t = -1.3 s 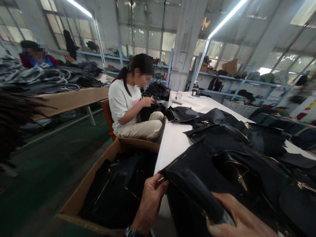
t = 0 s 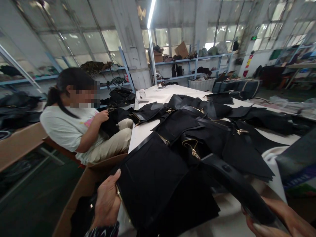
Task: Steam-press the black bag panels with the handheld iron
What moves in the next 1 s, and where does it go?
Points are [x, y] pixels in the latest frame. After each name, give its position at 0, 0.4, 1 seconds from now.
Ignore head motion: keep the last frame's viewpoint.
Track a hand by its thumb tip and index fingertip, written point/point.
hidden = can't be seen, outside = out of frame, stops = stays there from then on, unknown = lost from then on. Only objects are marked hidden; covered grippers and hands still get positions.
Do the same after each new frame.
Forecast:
black bag panel with gold zipper: [156, 178] [161, 169] [161, 170]
left hand: [123, 171]/[121, 179] [145, 152]/[145, 150] [157, 148]/[159, 144]

